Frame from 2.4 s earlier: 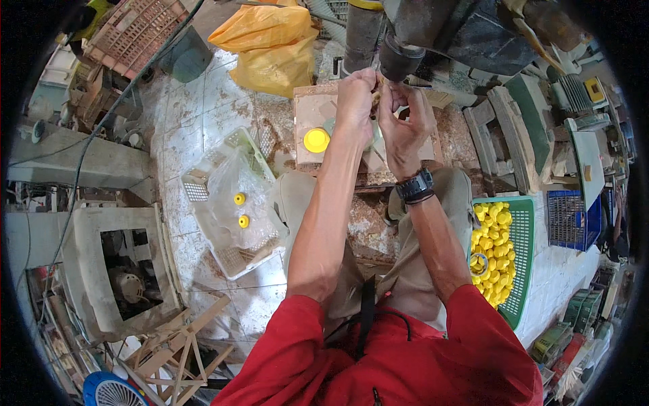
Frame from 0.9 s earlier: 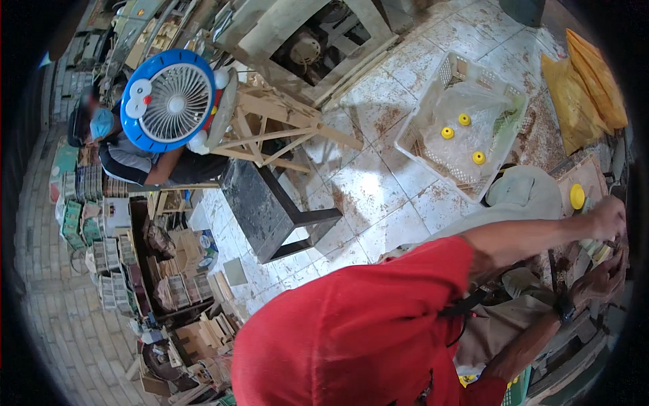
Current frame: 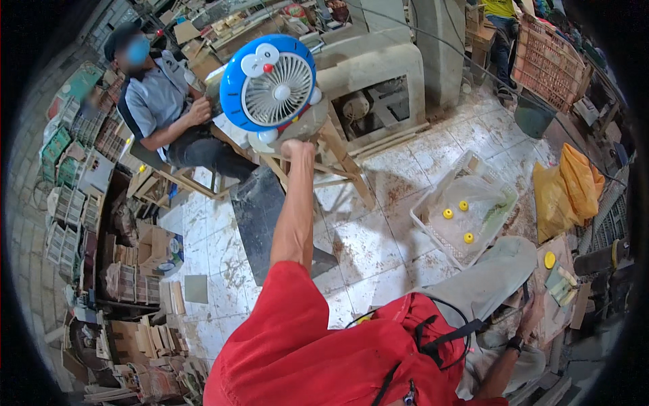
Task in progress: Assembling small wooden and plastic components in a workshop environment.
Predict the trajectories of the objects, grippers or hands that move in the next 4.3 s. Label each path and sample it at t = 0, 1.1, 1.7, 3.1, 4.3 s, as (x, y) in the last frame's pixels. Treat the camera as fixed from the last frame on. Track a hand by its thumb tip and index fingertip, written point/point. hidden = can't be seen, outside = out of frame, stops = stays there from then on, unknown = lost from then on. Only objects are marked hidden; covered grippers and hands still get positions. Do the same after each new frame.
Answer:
blue cartoon desk fan: (269, 85) (265, 87) (250, 94) (257, 92) (259, 84)
wooden folding stool: (319, 157) (322, 159) (321, 159) (327, 148) (336, 159)
left hand: (281, 140)/(284, 134) (266, 138)/(271, 130) (252, 147)/(258, 145) (301, 150)/(302, 148) (296, 132)/(299, 136)
right hand: (534, 297)/(536, 290) (513, 308)/(518, 298) (494, 316)/(498, 307) (494, 311)/(498, 306) (551, 325)/(555, 329)

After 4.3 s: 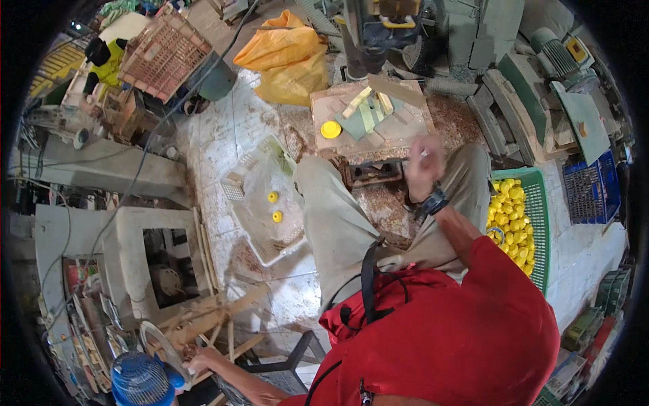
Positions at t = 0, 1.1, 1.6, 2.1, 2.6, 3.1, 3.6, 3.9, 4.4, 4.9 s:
blue cartoon desk fan: (142, 381) (136, 308) (136, 308) (136, 308) (136, 308) (136, 308) (136, 308) (136, 308) (136, 308) hidden
brown sandpaper strip: (396, 91) (383, 97) (404, 97) (429, 82) (431, 79) (419, 83) (427, 85) (430, 81) (422, 77) (401, 57)
left hand: (182, 358)/(187, 354) (362, 87)/(361, 83) (363, 85)/(363, 80) (368, 85)/(369, 77) (368, 86)/(368, 77) (367, 77)/(368, 73) (369, 78)/(369, 77) (366, 76)/(366, 74) (369, 78)/(371, 76) (375, 77)/(374, 76)
right hand: (409, 145)/(416, 137) (416, 104)/(419, 94) (374, 100)/(368, 83) (385, 94)/(374, 83) (383, 88)/(383, 82) (378, 90)/(378, 85) (376, 89)/(377, 83) (375, 88)/(375, 82) (384, 88)/(380, 82) (374, 77)/(377, 77)

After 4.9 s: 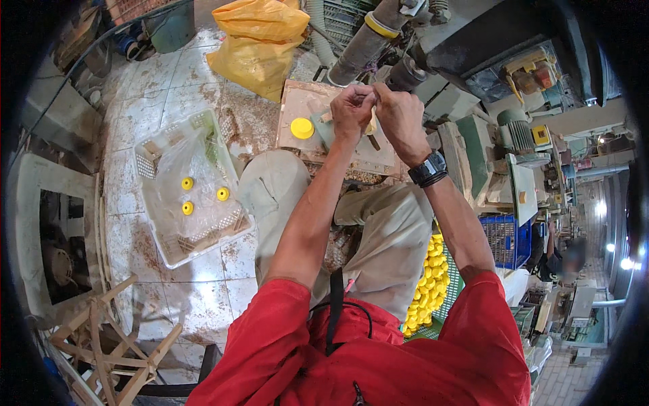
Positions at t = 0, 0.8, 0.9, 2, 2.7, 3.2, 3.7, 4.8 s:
brown sandpaper strip: (381, 81) (379, 78) (378, 78) (387, 98) (381, 90) (376, 85) (377, 87) (380, 93)
right hand: (379, 94)/(380, 95) (379, 96)/(382, 92) (379, 97)/(381, 91) (392, 106)/(396, 103) (380, 100)/(382, 96) (376, 92)/(382, 92) (381, 97)/(386, 95) (383, 100)/(382, 92)

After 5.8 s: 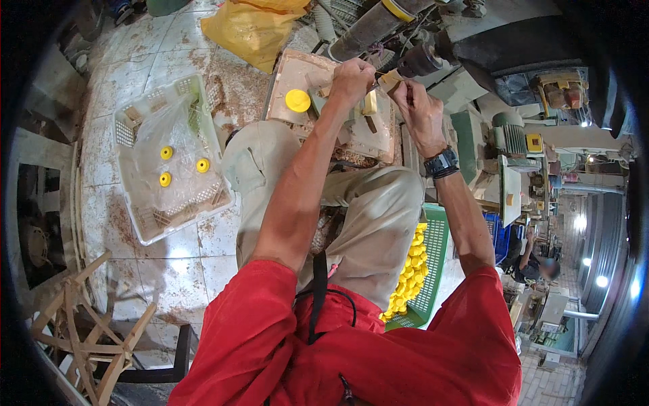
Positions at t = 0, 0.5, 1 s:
brown sandpaper strip: (390, 80) (391, 81) (397, 93)
left hand: (373, 70)/(370, 74) (375, 66)/(366, 69) (361, 74)/(363, 56)
right hand: (398, 89)/(404, 83) (402, 90)/(408, 86) (409, 101)/(416, 97)

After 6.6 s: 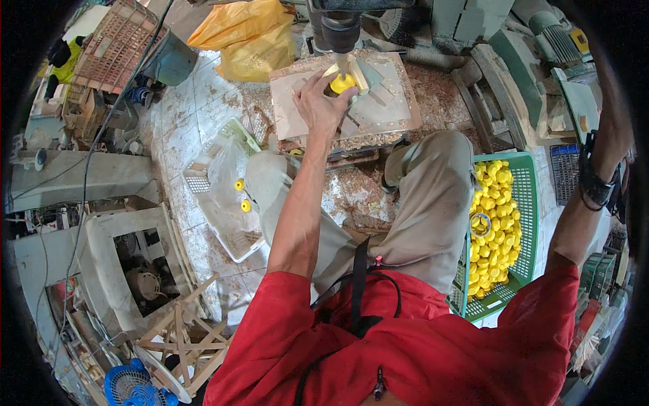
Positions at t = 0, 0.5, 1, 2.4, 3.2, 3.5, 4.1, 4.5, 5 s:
drill press feed lever with black grip: hidden hidden (594, 79) (474, 80) (463, 76) (451, 72) (438, 60) (431, 52) (424, 50)

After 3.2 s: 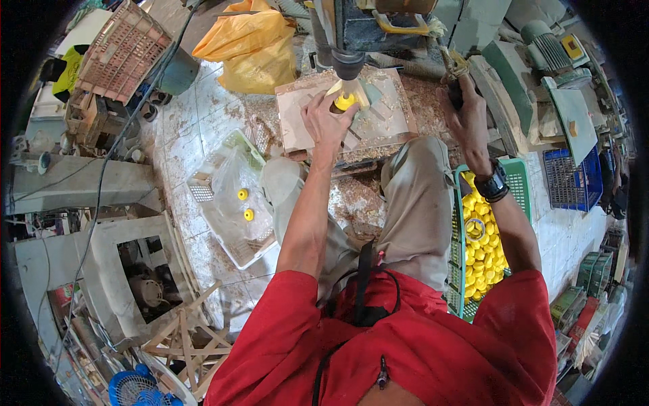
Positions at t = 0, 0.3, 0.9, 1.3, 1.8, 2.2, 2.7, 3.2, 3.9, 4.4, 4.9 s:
yellow round knob: (346, 101) (345, 101) (347, 102) (348, 103) (349, 103) (348, 102) (348, 102) (346, 100) (308, 117) outside (277, 145)
drill press feed lever with black grip: (455, 93) (445, 90) (433, 77) (427, 70) (420, 67) (417, 70) (410, 69) (583, 59) hidden hidden hidden
left hand: (358, 108)/(339, 93) (359, 108)/(337, 93) (359, 109)/(339, 94) (360, 109)/(340, 94) (360, 109)/(340, 93) (360, 109)/(341, 94) (360, 109)/(341, 94) (360, 108)/(339, 92) (321, 116)/(302, 109) outside (274, 121)/(274, 122)
right hand: (441, 91)/(450, 80) (430, 83)/(440, 75) (419, 71)/(427, 67) (416, 63)/(422, 57) (411, 56)/(417, 47) (406, 59)/(413, 46) (403, 50)/(411, 38) unknown

